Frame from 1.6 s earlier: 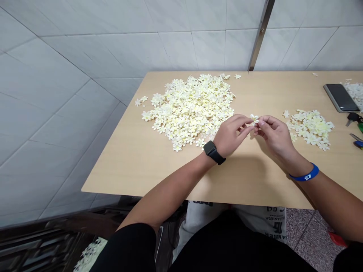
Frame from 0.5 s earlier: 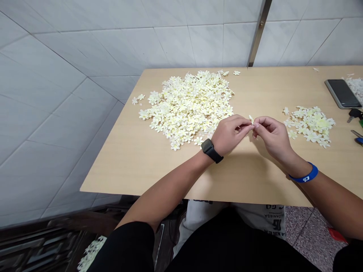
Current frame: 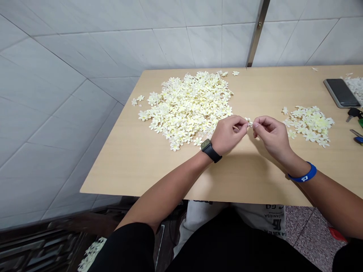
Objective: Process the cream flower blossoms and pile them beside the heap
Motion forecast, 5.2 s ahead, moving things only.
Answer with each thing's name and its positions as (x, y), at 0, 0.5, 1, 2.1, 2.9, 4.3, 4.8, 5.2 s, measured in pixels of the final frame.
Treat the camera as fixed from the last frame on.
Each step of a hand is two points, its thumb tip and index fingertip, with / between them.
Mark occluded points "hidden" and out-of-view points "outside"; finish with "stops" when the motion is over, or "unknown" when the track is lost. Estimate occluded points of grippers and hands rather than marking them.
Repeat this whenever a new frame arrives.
cream flower blossom stack: (250, 122) (261, 111) (241, 126) (251, 120) (250, 120) hidden (252, 119) (251, 122)
left hand: (246, 124)/(247, 129) (242, 125)/(242, 129) (227, 115)/(235, 111) (250, 126)/(252, 126) (252, 124)/(252, 128) (233, 117)/(240, 113) (251, 125)/(252, 124) (251, 126)/(253, 127)
right hand: (252, 124)/(254, 128) (264, 112)/(266, 119) (247, 125)/(247, 129) (252, 123)/(252, 129) (250, 124)/(252, 130) unknown

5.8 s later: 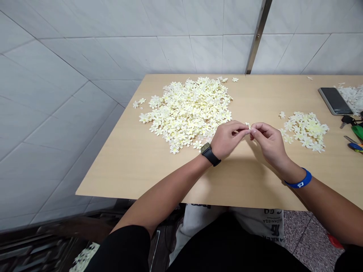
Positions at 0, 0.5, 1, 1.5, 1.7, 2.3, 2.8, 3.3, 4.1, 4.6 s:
cream flower blossom stack: (248, 126) (248, 127) (247, 127) (247, 128) (250, 126) (246, 124) (248, 125) (250, 126) (249, 127) (257, 121)
left hand: (250, 131)/(250, 133) (247, 131)/(250, 133) (249, 131)/(250, 133) (243, 132)/(243, 136) (244, 134)/(243, 137) (231, 122)/(238, 118) (247, 130)/(249, 129) (249, 131)/(250, 130) (247, 130)/(249, 130) (242, 129)/(245, 130)
right hand: (249, 129)/(251, 134) (250, 129)/(251, 133) (248, 130)/(249, 133) (250, 130)/(251, 133) (254, 128)/(253, 130) (250, 122)/(250, 127) (250, 126)/(251, 132) (248, 128)/(250, 133) (248, 130)/(249, 133) (263, 123)/(262, 127)

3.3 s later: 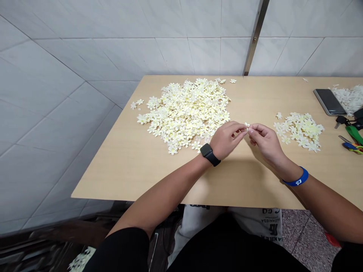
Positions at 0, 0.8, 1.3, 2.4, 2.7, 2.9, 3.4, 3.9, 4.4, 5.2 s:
cream flower blossom stack: (247, 126) (247, 127) (255, 121) (266, 113) (249, 125) (249, 125) (248, 126) (247, 126) (247, 128) (238, 133)
left hand: (247, 131)/(248, 130) (245, 131)/(247, 131) (240, 130)/(243, 131) (234, 123)/(240, 122) (248, 131)/(251, 128) (247, 131)/(250, 131) (246, 130)/(249, 131) (248, 131)/(250, 131) (243, 131)/(244, 135) (232, 121)/(239, 120)
right hand: (246, 129)/(248, 133) (246, 130)/(247, 133) (260, 123)/(260, 127) (270, 114)/(270, 120) (249, 127)/(249, 133) (250, 127)/(249, 133) (249, 128)/(249, 134) (248, 129)/(248, 134) (250, 129)/(251, 133) (241, 132)/(241, 135)

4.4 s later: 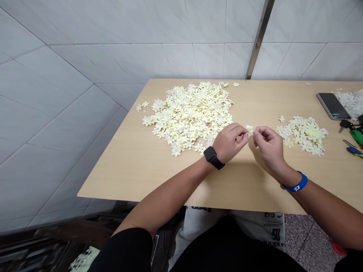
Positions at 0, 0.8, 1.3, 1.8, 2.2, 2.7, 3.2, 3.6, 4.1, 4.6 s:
cream flower blossom stack: (250, 131) (240, 136) (256, 120) (250, 128) (250, 129) (250, 130) (269, 118) (245, 127) (265, 116) (249, 128)
left hand: (246, 133)/(247, 138) (235, 124)/(241, 123) (245, 130)/(248, 129) (249, 134)/(251, 133) (249, 134)/(250, 134) (246, 133)/(251, 135) (248, 135)/(250, 137) (234, 125)/(240, 123) (237, 126)/(242, 124) (248, 133)/(250, 132)
right hand: (253, 132)/(254, 136) (244, 135)/(244, 138) (262, 122)/(263, 126) (251, 131)/(251, 136) (250, 131)/(251, 136) (249, 131)/(251, 136) (271, 121)/(274, 128) (250, 126)/(251, 128) (269, 116)/(271, 121) (250, 130)/(250, 134)

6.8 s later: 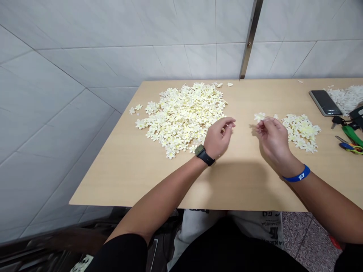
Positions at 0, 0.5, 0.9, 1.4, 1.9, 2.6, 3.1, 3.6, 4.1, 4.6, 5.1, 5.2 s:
cream flower blossom stack: (259, 117) (244, 130) (243, 130) (232, 132) hidden hidden hidden hidden hidden hidden hidden hidden
cream flower blossom stack: hidden hidden hidden hidden hidden hidden hidden (226, 123) (240, 137) (241, 137) (240, 134) (238, 132)
left hand: (231, 125)/(236, 122) (243, 135)/(245, 134) (241, 134)/(244, 135) (223, 121)/(229, 120) (214, 119)/(218, 119) (218, 136)/(219, 134) (221, 135)/(219, 135) (224, 121)/(228, 121) (239, 137)/(238, 136) (240, 138)/(239, 141) (238, 135)/(237, 140) (237, 134)/(237, 137)
right hand: (262, 119)/(264, 123) (246, 131)/(246, 136) (247, 129)/(244, 132) (247, 127)/(244, 124) (255, 132)/(268, 126) (244, 126)/(241, 116) (264, 122)/(262, 123) (239, 132)/(235, 130) (241, 138)/(241, 138) (246, 137)/(241, 142) (245, 136)/(238, 140) (243, 138)/(235, 141)

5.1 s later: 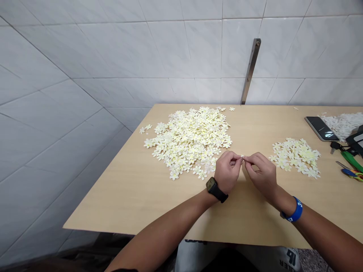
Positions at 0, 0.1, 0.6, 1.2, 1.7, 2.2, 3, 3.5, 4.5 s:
cream flower blossom stack: (243, 157) (241, 155) (245, 160) (244, 160) (246, 162) (243, 164) stops
right hand: (247, 159)/(241, 163) (246, 161)/(238, 163) (244, 162)/(244, 161) (247, 162)/(242, 160) (243, 166)/(245, 164) (248, 164)/(242, 164) (243, 167)/(241, 165) (245, 166)/(243, 167) (246, 165)/(241, 165)

